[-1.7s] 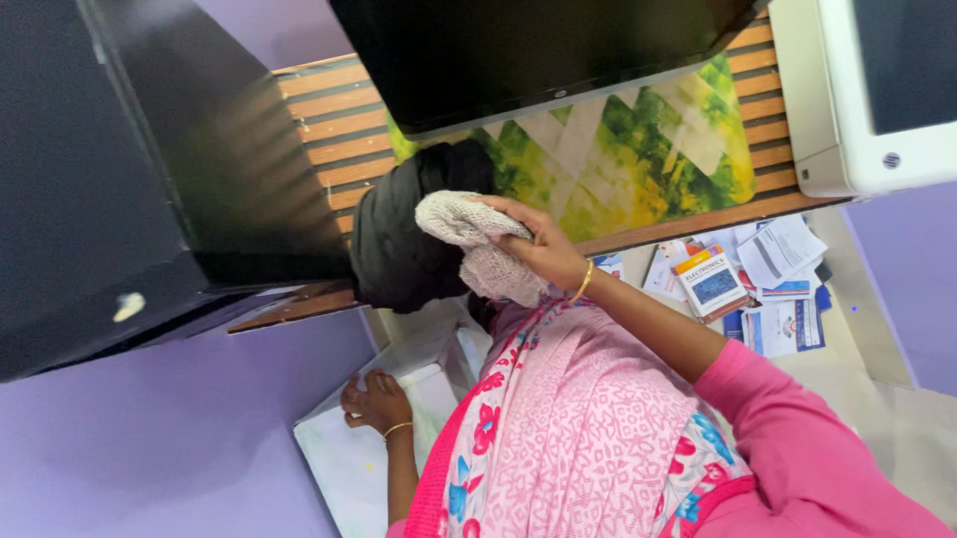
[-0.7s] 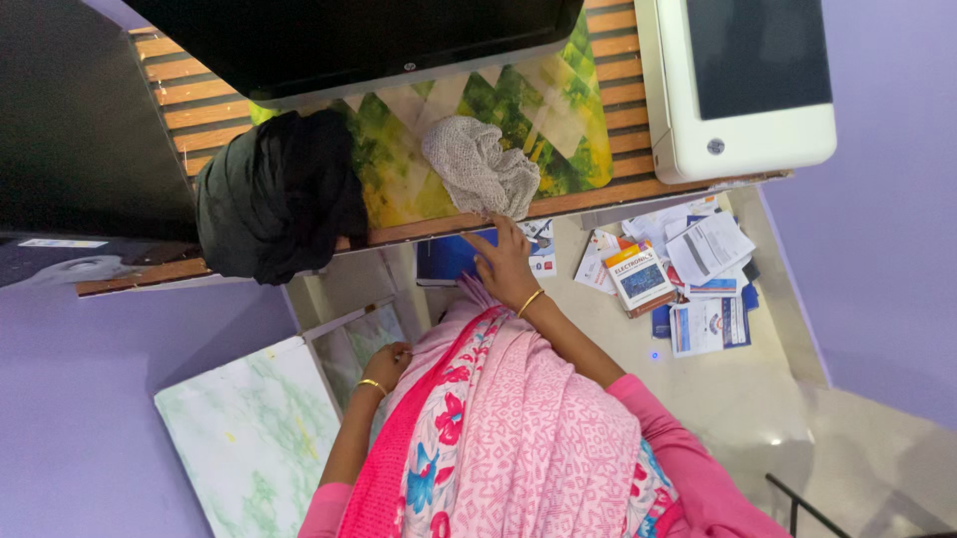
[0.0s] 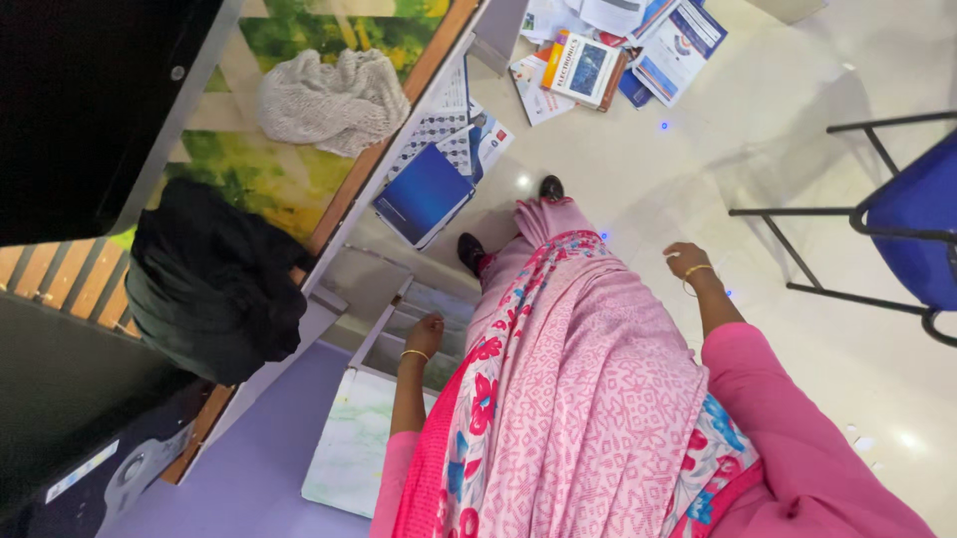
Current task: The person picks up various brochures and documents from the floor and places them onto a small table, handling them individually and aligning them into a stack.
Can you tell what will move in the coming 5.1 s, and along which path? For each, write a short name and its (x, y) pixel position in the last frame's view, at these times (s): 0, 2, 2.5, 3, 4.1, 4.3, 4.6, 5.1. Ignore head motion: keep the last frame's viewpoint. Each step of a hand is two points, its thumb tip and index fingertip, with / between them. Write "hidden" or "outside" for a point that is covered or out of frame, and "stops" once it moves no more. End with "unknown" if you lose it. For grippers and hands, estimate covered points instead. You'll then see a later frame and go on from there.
left hand: (444, 314)/(445, 310) (812, 207)/(798, 220) outside (903, 214)/(896, 214) outside outside outside outside

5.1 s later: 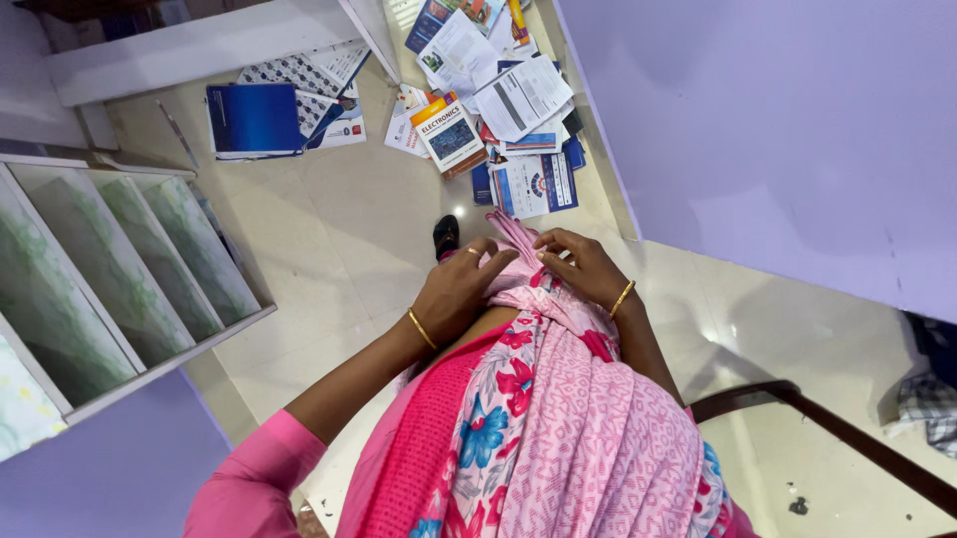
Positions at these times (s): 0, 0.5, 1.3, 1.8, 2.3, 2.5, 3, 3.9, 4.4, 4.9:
stack of blue and white brochures: (531, 154) (531, 154) (531, 154) (533, 179) (529, 179) (534, 137) (531, 153) (627, 129) (650, 74) (647, 131)
left hand: (494, 291)/(509, 257) (425, 185)/(431, 167) (494, 202)/(492, 201) (504, 184)/(504, 167) (510, 182)/(506, 185) (508, 154)/(498, 147) (498, 177)/(493, 161) (530, 180)/(540, 166) (615, 127)/(619, 119) (589, 137)/(600, 127)
right hand: (542, 258)/(540, 250) (566, 281)/(566, 276) (542, 218)/(543, 217) (526, 218)/(529, 231) (547, 186)/(550, 186) (550, 146)/(564, 144) (536, 186)/(552, 185) (670, 147)/(683, 129) (586, 200)/(641, 138) (695, 182)/(769, 169)

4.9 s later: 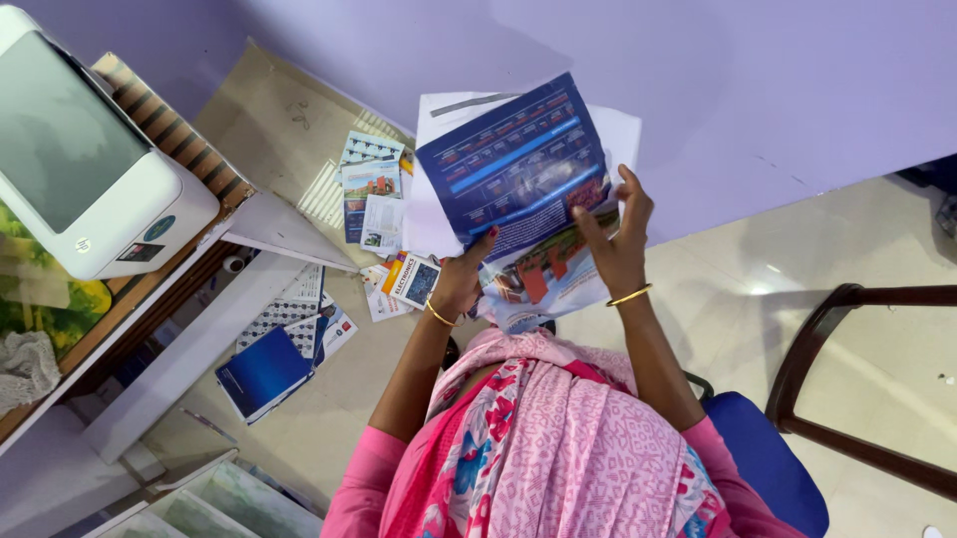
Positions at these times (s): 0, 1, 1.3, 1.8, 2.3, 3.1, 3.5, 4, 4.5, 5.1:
stack of blue and white brochures: (523, 202) (515, 209) (540, 191) (561, 163) (544, 196) (464, 213) (405, 235) (387, 198) (444, 221) (350, 304)
left hand: (489, 231)/(494, 218) (429, 206)/(442, 229) (462, 215)/(464, 215) (464, 226)/(457, 216) (468, 179)/(488, 172) (440, 246)/(442, 226) (390, 277)/(396, 259) (409, 234)/(409, 219) (450, 248)/(452, 230) (359, 357)/(355, 334)
right hand: (572, 214)/(610, 175) (587, 209)/(584, 188) (601, 173)/(593, 154) (621, 152)/(631, 128) (584, 191)/(587, 182) (474, 254)/(473, 217) (495, 191)/(483, 167) (430, 252)/(424, 235) (493, 186)/(493, 187) (412, 252)/(391, 253)

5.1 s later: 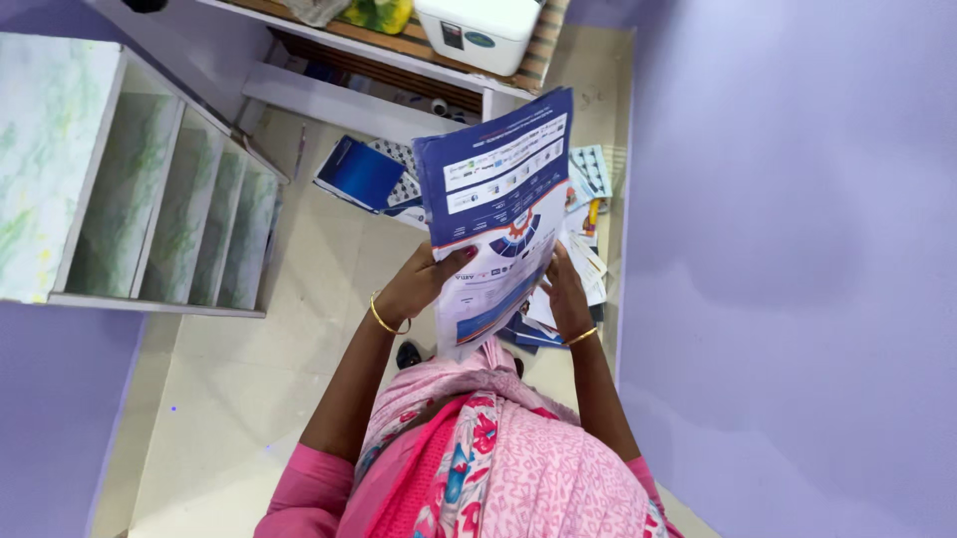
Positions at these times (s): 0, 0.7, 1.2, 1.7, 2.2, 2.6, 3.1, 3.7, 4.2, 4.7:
stack of blue and white brochures: (496, 221) (140, 198) (16, 133) outside outside outside (18, 220) (3, 215) stops
left hand: (470, 250)/(485, 238) (106, 273)/(27, 268) (57, 185)/(62, 183) outside outside outside (37, 254)/outside (83, 245)/(36, 256) (121, 243)/(102, 224) (190, 306)/(199, 302)
right hand: (566, 252)/(552, 236) (228, 162)/(212, 149) outside outside outside outside (41, 187)/(32, 175) (71, 192)/(35, 180) (109, 195)/(86, 182) (353, 241)/(357, 241)

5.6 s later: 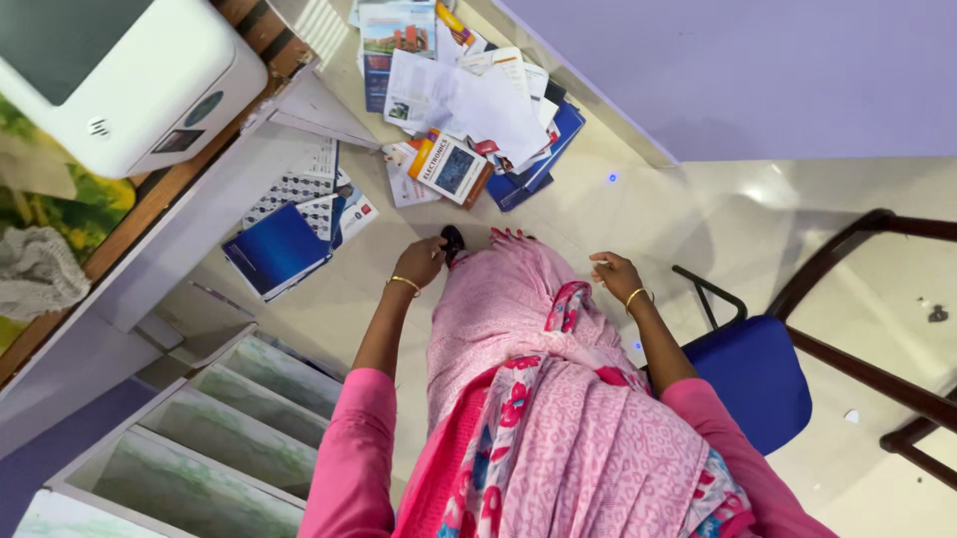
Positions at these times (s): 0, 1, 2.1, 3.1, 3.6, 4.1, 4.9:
bundle of white papers with PGDM booklet: (505, 114) (504, 107) (518, 132) (634, 38) (657, 38) (640, 47) (680, 49)
left hand: (443, 257)/(445, 249) (502, 149)/(483, 140) (504, 183)/(499, 185) (532, 71)/(576, 63) (593, 119)/(588, 85) (595, 134)/(588, 106) (575, 92)/(587, 72)
right hand: (593, 267)/(589, 260) (539, 115)/(553, 108) (580, 105)/(588, 124) (655, 183)/(637, 152) (676, 130)/(681, 57) (721, 33)/outside (777, 50)/(779, 12)

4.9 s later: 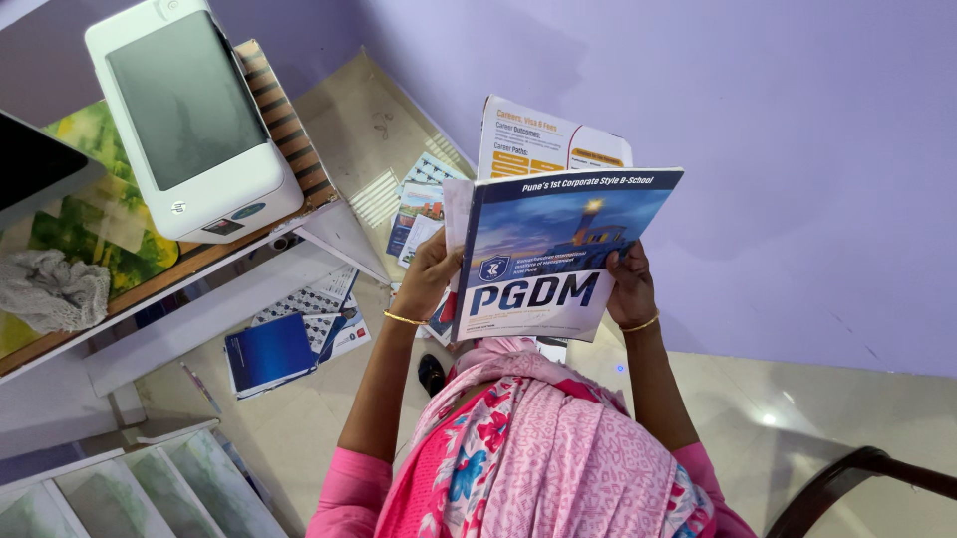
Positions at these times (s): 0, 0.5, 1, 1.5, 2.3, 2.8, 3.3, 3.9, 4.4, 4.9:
bundle of white papers with PGDM booklet: (546, 239) (477, 187) (549, 256) (522, 266) (525, 251) (509, 251) (512, 248) (507, 239) (518, 247) (496, 241)
left hand: (468, 249)/(481, 240) (401, 203)/(394, 196) (498, 253)/(482, 238) (474, 316)/(479, 287) (491, 313)/(497, 292) (474, 298)/(481, 278) (483, 300)/(487, 282) (486, 317)/(489, 280) (481, 318)/(483, 274) (465, 313)/(463, 274)
right hand: (611, 252)/(610, 231) (644, 252)/(644, 244) (634, 271)/(619, 244) (596, 272)/(596, 236) (535, 269)/(583, 215) (482, 315)/(473, 272) (555, 211)/(557, 177) (553, 249)/(563, 218) (578, 250)/(582, 250) (541, 269)/(560, 234)

